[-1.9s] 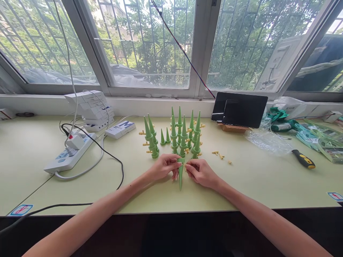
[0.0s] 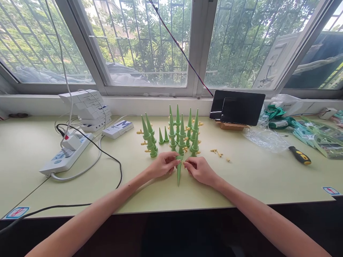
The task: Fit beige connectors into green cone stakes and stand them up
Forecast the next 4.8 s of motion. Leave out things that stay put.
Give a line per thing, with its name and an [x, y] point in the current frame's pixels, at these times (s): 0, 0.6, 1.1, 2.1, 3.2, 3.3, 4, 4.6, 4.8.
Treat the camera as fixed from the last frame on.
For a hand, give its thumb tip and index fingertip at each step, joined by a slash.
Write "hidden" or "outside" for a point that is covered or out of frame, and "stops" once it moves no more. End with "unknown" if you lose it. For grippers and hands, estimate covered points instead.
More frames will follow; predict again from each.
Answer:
small beige connector screw: [228, 160] [228, 160] [228, 160] [228, 160] [227, 157] [227, 157] [208, 144] [195, 160] [194, 160]
left hand: [181, 161]/[181, 160] [179, 161]/[178, 162] [175, 153]/[170, 162] [170, 159]/[163, 164] [171, 155]/[167, 162] [171, 155]/[167, 162] [169, 153]/[171, 158] stops
right hand: [185, 163]/[190, 172] [186, 162]/[187, 166] [187, 162]/[188, 168] [189, 167]/[191, 175] [228, 156]/[228, 159] [230, 156]/[229, 159] [210, 145]/[209, 149] [195, 159]/[195, 164] [195, 160]/[195, 165]

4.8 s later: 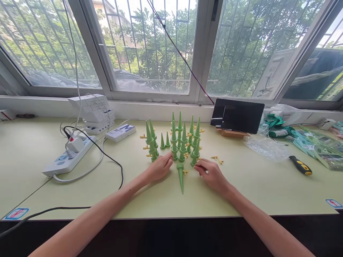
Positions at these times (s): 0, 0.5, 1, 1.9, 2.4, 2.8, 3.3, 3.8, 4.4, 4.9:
small beige connector screw: [196, 166] [195, 167] [194, 168] [193, 169] [195, 168] [194, 168] [193, 170] [191, 172] stops
left hand: [172, 158]/[170, 164] [176, 158]/[170, 165] [180, 163]/[178, 162] [181, 165]/[180, 166] [181, 165]/[181, 166] [182, 167]/[182, 167] stops
right hand: [196, 166]/[196, 171] [195, 167]/[195, 170] [194, 168]/[193, 172] [195, 170]/[190, 171] [197, 168]/[195, 173] [196, 167]/[195, 172] [195, 169]/[194, 172] [193, 174]/[191, 173] stops

